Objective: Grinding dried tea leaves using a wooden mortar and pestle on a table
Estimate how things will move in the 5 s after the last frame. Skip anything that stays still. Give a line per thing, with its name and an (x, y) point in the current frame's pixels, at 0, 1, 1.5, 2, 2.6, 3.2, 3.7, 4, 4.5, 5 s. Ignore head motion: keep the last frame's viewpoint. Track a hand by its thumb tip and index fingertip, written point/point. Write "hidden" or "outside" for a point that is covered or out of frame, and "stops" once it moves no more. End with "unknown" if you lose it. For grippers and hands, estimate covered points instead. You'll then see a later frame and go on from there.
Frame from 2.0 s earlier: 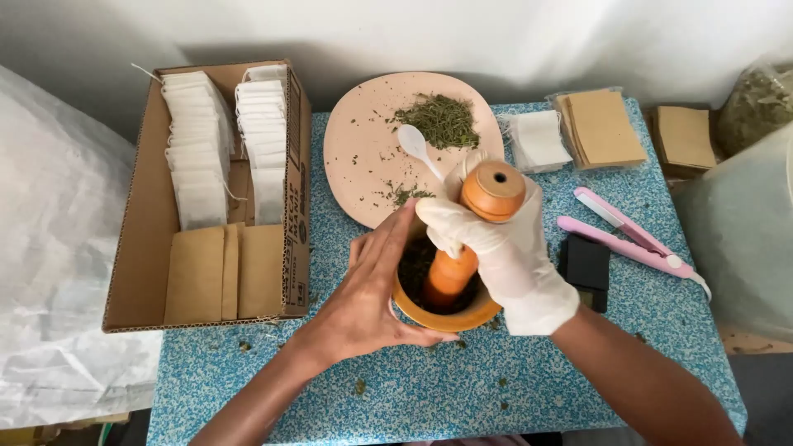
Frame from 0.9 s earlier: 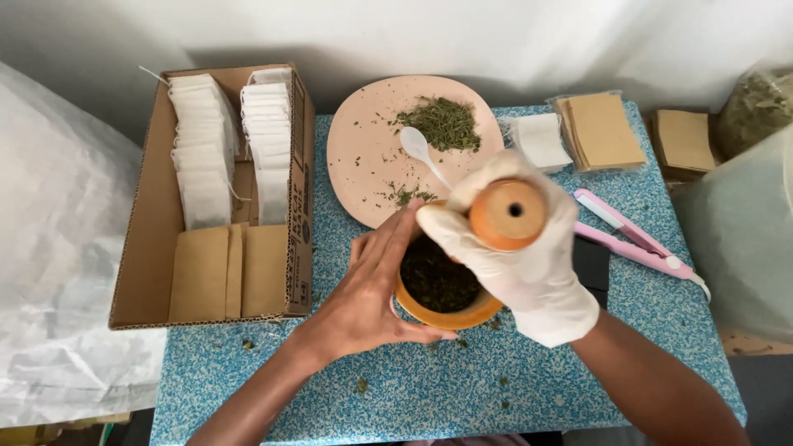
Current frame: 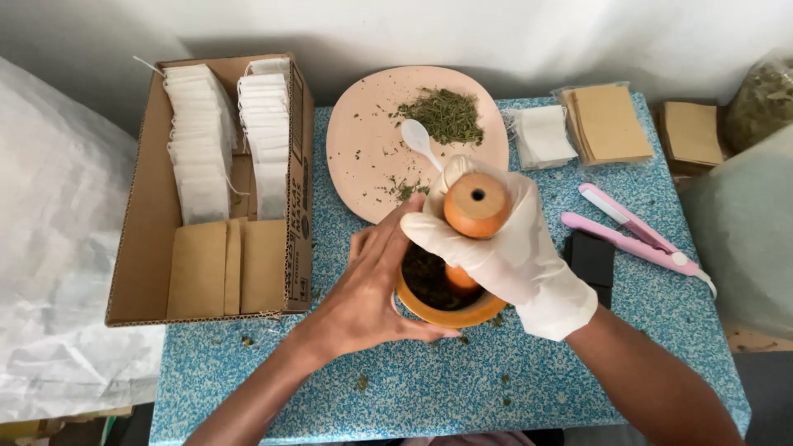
wooden pestle: (470, 242) (483, 215) (494, 233) (497, 224) (470, 238) (446, 220) (454, 230) (455, 234) (477, 231) (480, 231)
right hand: (409, 219)/(441, 222) (456, 183)/(488, 178) (437, 219)/(472, 205) (454, 192)/(487, 201) (420, 205)/(454, 206) (396, 171)/(426, 180) (411, 191)/(432, 202) (392, 246)/(417, 222) (419, 196)/(452, 201) (420, 213)/(450, 207)

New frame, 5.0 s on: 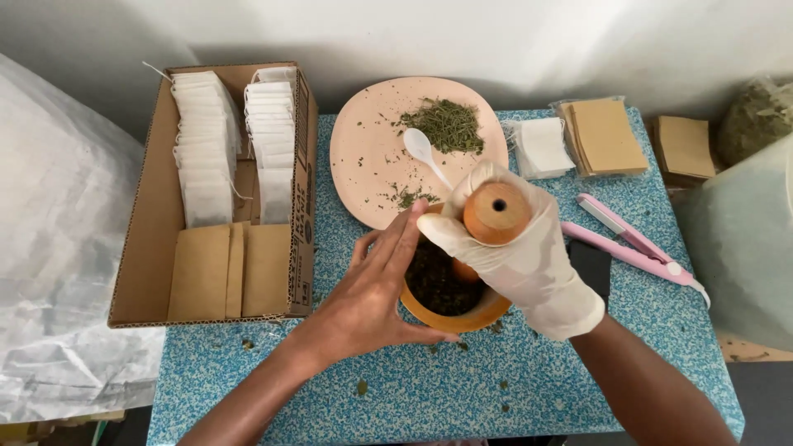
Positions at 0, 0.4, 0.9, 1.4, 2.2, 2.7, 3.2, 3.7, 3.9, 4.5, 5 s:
wooden pestle: (483, 238) (483, 237) (481, 237) (493, 247) (485, 227) (471, 235) (463, 220) (513, 236) (491, 233) (506, 223) (499, 216)
left hand: (451, 347)/(419, 207) (456, 346)/(425, 209) (454, 347)/(421, 209) (444, 349)/(447, 193) (448, 344)/(454, 190) (443, 345)/(450, 184) (443, 343)/(455, 190) (445, 342)/(448, 188) stops
right hand: (425, 219)/(454, 215) (436, 197)/(469, 212) (453, 190)/(474, 208) (476, 252)/(492, 202) (436, 214)/(463, 217) (421, 238)/(451, 229) (428, 208)/(455, 194) (466, 260)/(509, 245) (436, 244)/(467, 237) (467, 207)/(492, 205) (465, 195)/(490, 190)

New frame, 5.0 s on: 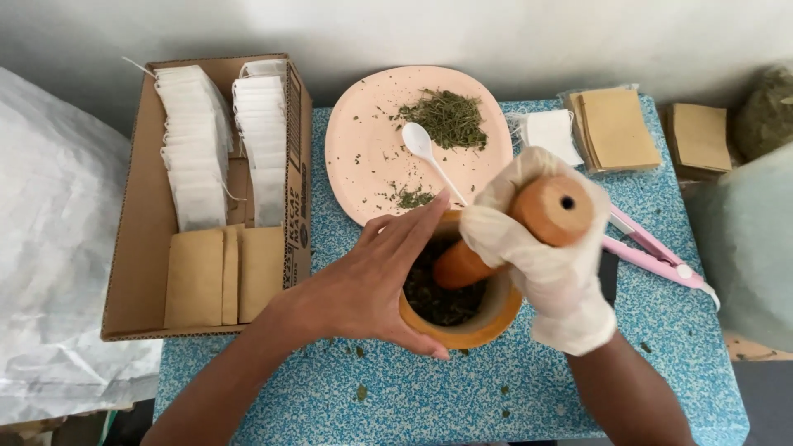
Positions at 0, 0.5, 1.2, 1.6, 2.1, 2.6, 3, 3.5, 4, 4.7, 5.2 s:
wooden pestle: (502, 239) (485, 257) (490, 263) (485, 268) (508, 262) (500, 263) (499, 274) (497, 248) (504, 249) (499, 275) (467, 267)
left hand: (446, 365)/(448, 194) (444, 364)/(446, 196) (440, 370)/(440, 198) (441, 367)/(440, 199) (442, 366)/(442, 199) (442, 368)/(442, 200) (441, 368)/(441, 200) (443, 365)/(440, 200) (442, 366)/(440, 199) (440, 368)/(438, 203) (440, 364)/(432, 208)
right hand: (465, 215)/(493, 211) (419, 270)/(462, 245) (453, 256)/(461, 258) (433, 250)/(466, 252) (461, 251)/(496, 228) (442, 247)/(474, 244) (435, 257)/(465, 259) (467, 208)/(501, 210) (463, 224)/(497, 220) (436, 261)/(459, 254) (419, 254)/(442, 251)

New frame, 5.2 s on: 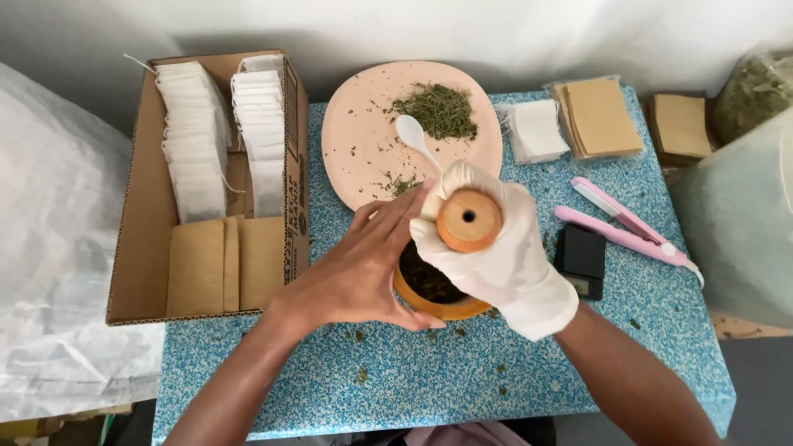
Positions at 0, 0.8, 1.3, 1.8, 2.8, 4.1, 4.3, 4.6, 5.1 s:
wooden pestle: (461, 234) (468, 241) (505, 227) (482, 230) (507, 219) (469, 222) (470, 226) (484, 216) (488, 238)
right hand: (416, 224)/(436, 219) (428, 224)/(451, 222) (456, 205)/(486, 200) (453, 210)/(481, 200) (452, 202)/(479, 196) (431, 201)/(455, 186) (434, 210)/(465, 192) (441, 205)/(462, 183) (431, 223)/(453, 215)

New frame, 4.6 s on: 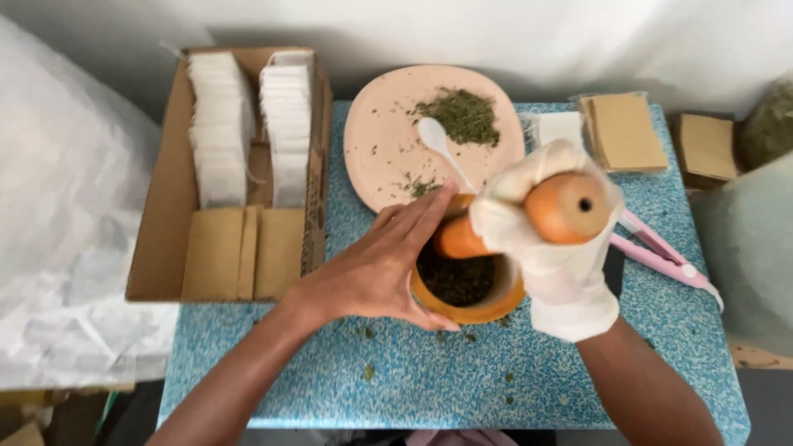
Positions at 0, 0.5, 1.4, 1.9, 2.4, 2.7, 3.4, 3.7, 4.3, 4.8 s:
wooden pestle: (512, 223) (514, 245) (505, 242) (529, 232) (468, 225) (495, 223) (494, 241) (476, 219) (513, 235) (532, 269)
left hand: (454, 343)/(452, 182) (449, 344)/(450, 183) (450, 344)/(454, 187) (450, 342)/(451, 185) (453, 342)/(459, 201) (452, 343)/(448, 185) (449, 343)/(448, 186) (452, 342)/(460, 203) (445, 342)/(439, 181) (471, 347)/(439, 196)
right hand: (467, 209)/(491, 188) (457, 226)/(480, 220) (468, 238)/(487, 220) (490, 229)/(504, 212) (438, 207)/(454, 202) (460, 200)/(480, 195) (452, 234)/(473, 236) (436, 195)/(460, 194) (473, 217)/(508, 206) (476, 236)/(499, 239)

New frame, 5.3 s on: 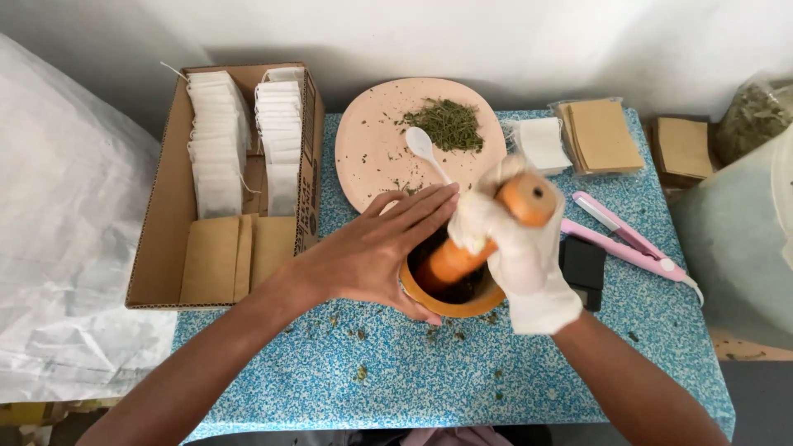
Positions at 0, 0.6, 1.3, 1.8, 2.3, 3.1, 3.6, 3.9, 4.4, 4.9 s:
wooden pestle: (481, 238) (466, 210) (454, 219) (468, 236) (527, 221) (502, 214) (504, 235) (474, 219) (476, 207) (513, 235)
wooden mortar: (454, 258) (454, 260) (452, 263) (474, 234) (487, 240) (456, 257) stops
left hand: (432, 333)/(457, 195) (445, 338)/(432, 190) (445, 338)/(431, 193) (438, 317)/(427, 219) (473, 319)/(474, 174) (452, 333)/(456, 183) (454, 336)/(452, 182) (456, 335)/(454, 187) (456, 331)/(446, 181) (462, 353)/(445, 198)
right hand: (456, 202)/(473, 208) (440, 163)/(462, 171) (418, 194)/(443, 195) (413, 252)/(443, 250) (488, 197)/(518, 198) (482, 190)/(514, 174) (472, 211)/(499, 205) (457, 192)/(482, 166) (458, 172)/(482, 168) (460, 216)/(499, 206)

